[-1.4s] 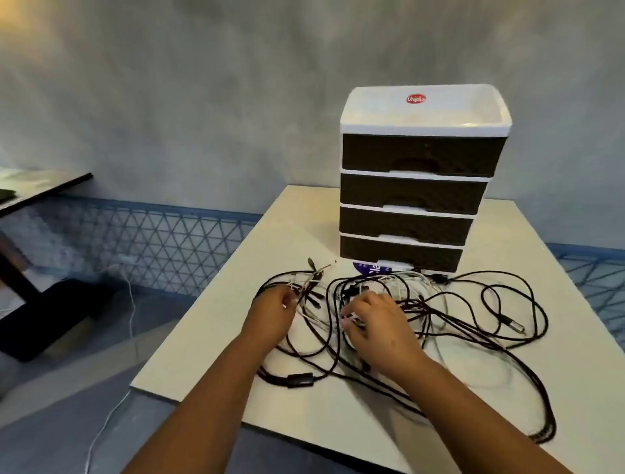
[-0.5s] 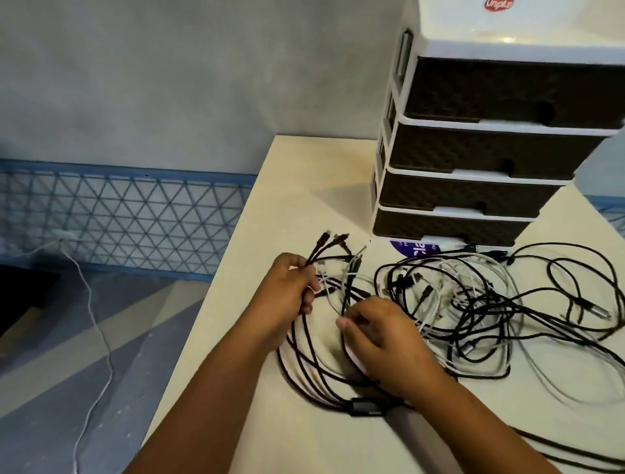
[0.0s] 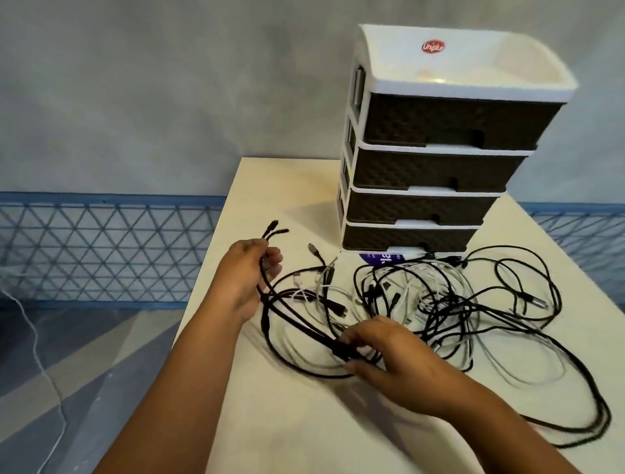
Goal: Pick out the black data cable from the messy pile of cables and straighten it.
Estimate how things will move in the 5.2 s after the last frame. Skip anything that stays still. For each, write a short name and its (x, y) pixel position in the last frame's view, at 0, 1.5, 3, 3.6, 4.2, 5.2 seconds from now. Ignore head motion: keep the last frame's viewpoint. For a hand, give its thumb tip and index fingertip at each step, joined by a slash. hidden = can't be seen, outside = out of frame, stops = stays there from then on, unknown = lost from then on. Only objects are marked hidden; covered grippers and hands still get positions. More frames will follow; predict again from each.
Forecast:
black multi-head cable with rectangular splitter: (344, 350) (514, 122) (506, 158) (507, 77) (490, 140) (504, 241)
tangled pile of black and white cables: (420, 303) (420, 303) (420, 303) (421, 312) (463, 338) (450, 326)
left hand: (263, 242)/(268, 243) (468, 290)/(470, 278) (528, 217)/(505, 237) (541, 30)/(558, 78) (519, 12)/(532, 60) (428, 294)/(416, 302)
right hand: (346, 360)/(336, 341) (521, 134)/(486, 129) (576, 107)/(535, 118) (452, 293)/(448, 275) (444, 260)/(436, 269) (590, 111)/(572, 130)

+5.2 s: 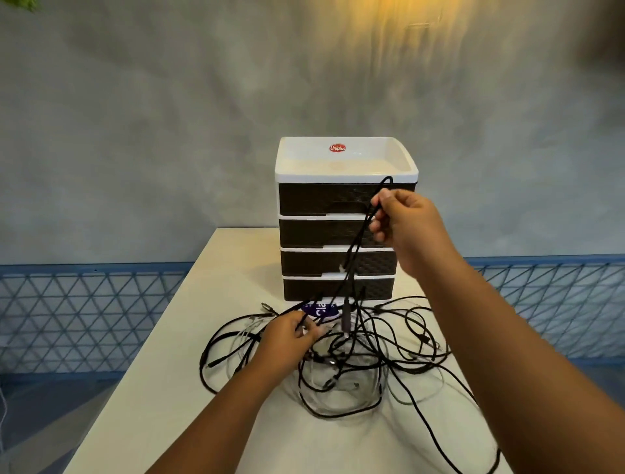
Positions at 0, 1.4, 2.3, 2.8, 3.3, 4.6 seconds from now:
black multi-head cable with rectangular splitter: (350, 279) (463, 244) outside outside outside outside
left hand: (324, 328)/(314, 335) (397, 75)/(437, 144) outside outside outside (238, 364)/(263, 368)
right hand: (383, 192)/(371, 204) (430, 298)/(429, 254) outside outside/(431, 473) outside outside

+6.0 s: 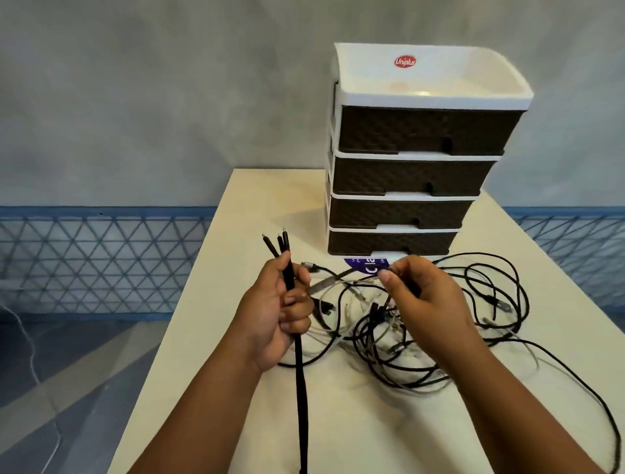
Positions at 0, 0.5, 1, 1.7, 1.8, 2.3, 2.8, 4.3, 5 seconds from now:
black multi-head cable with rectangular splitter: (301, 391) (339, 397) (322, 392) (442, 401) (441, 399) (421, 373) (375, 370) (351, 413) outside
thick dark braided cable: (337, 278) (345, 292) (361, 289) (415, 250) (408, 252) (330, 172) (354, 127) (307, 312) (491, 265)
tangled pile of black and white cables: (391, 332) (391, 332) (404, 333) (473, 337) (473, 337) (432, 326) (428, 329) (411, 331) (418, 321)
left hand: (289, 253)/(306, 277) (324, 249)/(342, 276) (275, 194)/(291, 215) (458, 218)/(472, 234) (450, 210)/(465, 227) (366, 120)/(391, 138) (308, 134)/(329, 133) (362, 212)/(368, 231) outside/(554, 470)
right hand: (380, 273)/(386, 286) (337, 302)/(346, 315) (427, 316)/(434, 316) (465, 244)/(480, 213) (433, 287)/(435, 266) (435, 291)/(431, 274) (445, 200)/(440, 227) (441, 289)/(437, 286) outside/(592, 310)

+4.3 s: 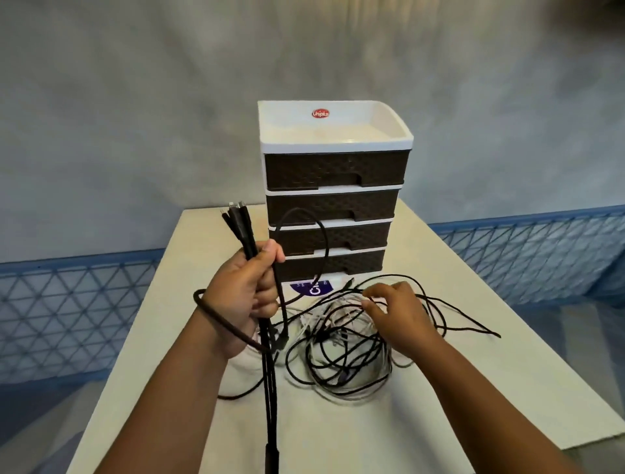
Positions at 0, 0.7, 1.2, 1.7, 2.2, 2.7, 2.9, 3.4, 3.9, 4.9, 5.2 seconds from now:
black multi-head cable with rectangular splitter: (270, 415) outside outside outside outside outside outside outside outside (192, 430) (202, 418)
thick dark braided cable: (239, 334) (411, 288) outside outside outside outside outside outside outside (186, 444) (199, 423)
black multi-head cable with tapered splitter: (234, 397) (234, 397) (234, 397) (234, 397) (234, 397) (234, 397) (234, 397) (234, 397) (234, 397) (195, 341) (218, 331)
left hand: (273, 241)/(278, 257) (433, 432)/(434, 432) (347, 370)/(356, 436) (328, 329)/(363, 421) (415, 339)/(468, 445) (555, 413)/(603, 433) (501, 409)/(513, 365) (322, 389)/(371, 440) (181, 333)/(200, 368) (183, 292)/(213, 308) (212, 289)/(219, 301)
right hand: (364, 300)/(363, 298) (479, 314)/(451, 299) (504, 423)/(494, 431) (470, 472)/outside outside outside outside outside (304, 470)/outside (210, 368)/(214, 378) (236, 329)/(230, 356)

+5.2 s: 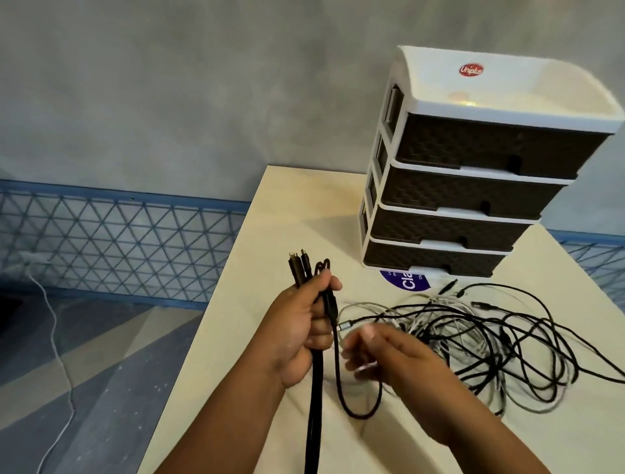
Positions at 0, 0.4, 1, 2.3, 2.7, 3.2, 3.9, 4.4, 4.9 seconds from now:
black multi-head cable with rectangular splitter: (314, 420) (322, 411) (334, 394) (356, 413) (362, 418) (344, 430) (359, 439) (361, 448) outside
thick dark braided cable: (311, 425) (320, 415) (336, 399) (342, 439) (343, 390) (332, 410) (349, 413) (347, 419) (361, 445)
black multi-head cable with tapered splitter: (334, 323) (365, 319) (346, 286) (475, 389) (481, 316) (405, 337) (412, 357) (412, 324) (419, 336)
tangled pile of black and white cables: (459, 342) (459, 342) (459, 342) (459, 342) (459, 342) (461, 351) (467, 344) (455, 346) (465, 373)
left hand: (330, 271)/(339, 288) (363, 273)/(384, 296) (351, 246)/(356, 272) (454, 250)/(464, 269) (392, 110)/(395, 163) (408, 203)/(394, 191) (420, 230)/(428, 243) (379, 174)/(397, 186) (406, 168)/(425, 179)
right hand: (358, 326)/(342, 353) (385, 232)/(373, 245) (343, 308)/(335, 324) (462, 196)/(444, 193) (380, 325)/(376, 302) (427, 205)/(432, 218) (456, 205)/(456, 184) (416, 322)/(427, 328) (386, 288)/(393, 294)

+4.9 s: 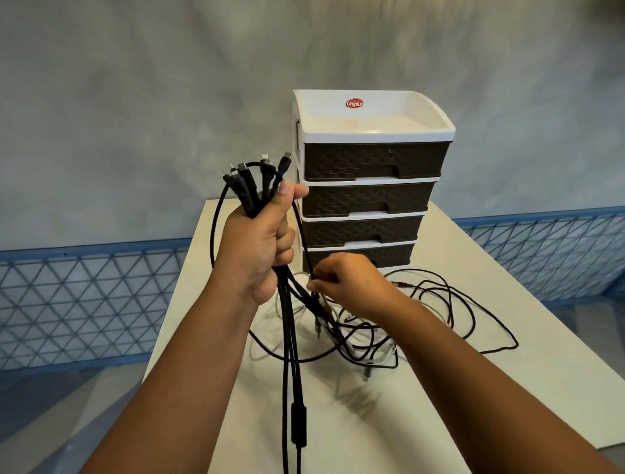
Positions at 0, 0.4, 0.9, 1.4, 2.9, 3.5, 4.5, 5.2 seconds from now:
black multi-head cable with rectangular splitter: (299, 420) (276, 431) (276, 427) (267, 464) hidden outside (334, 472) (330, 424)
thick dark braided cable: (285, 401) (268, 421) (269, 422) (256, 448) hidden outside (324, 449) (323, 415)
black multi-head cable with tapered splitter: (314, 306) (291, 366) (291, 372) (275, 388) hidden outside (327, 399) (332, 371)
thin black USB cable: hidden hidden hidden hidden hidden outside (385, 310) (318, 298)
tangled pile of black and white cables: (366, 332) (353, 330) stops
left hand: (286, 186)/(304, 192) (324, 280)/(318, 276) (312, 273)/(313, 290) (288, 270)/(298, 285) unknown
right hand: (307, 283)/(314, 287) (310, 252)/(315, 266) (354, 212)/(347, 224) (389, 199)/(378, 209) unknown

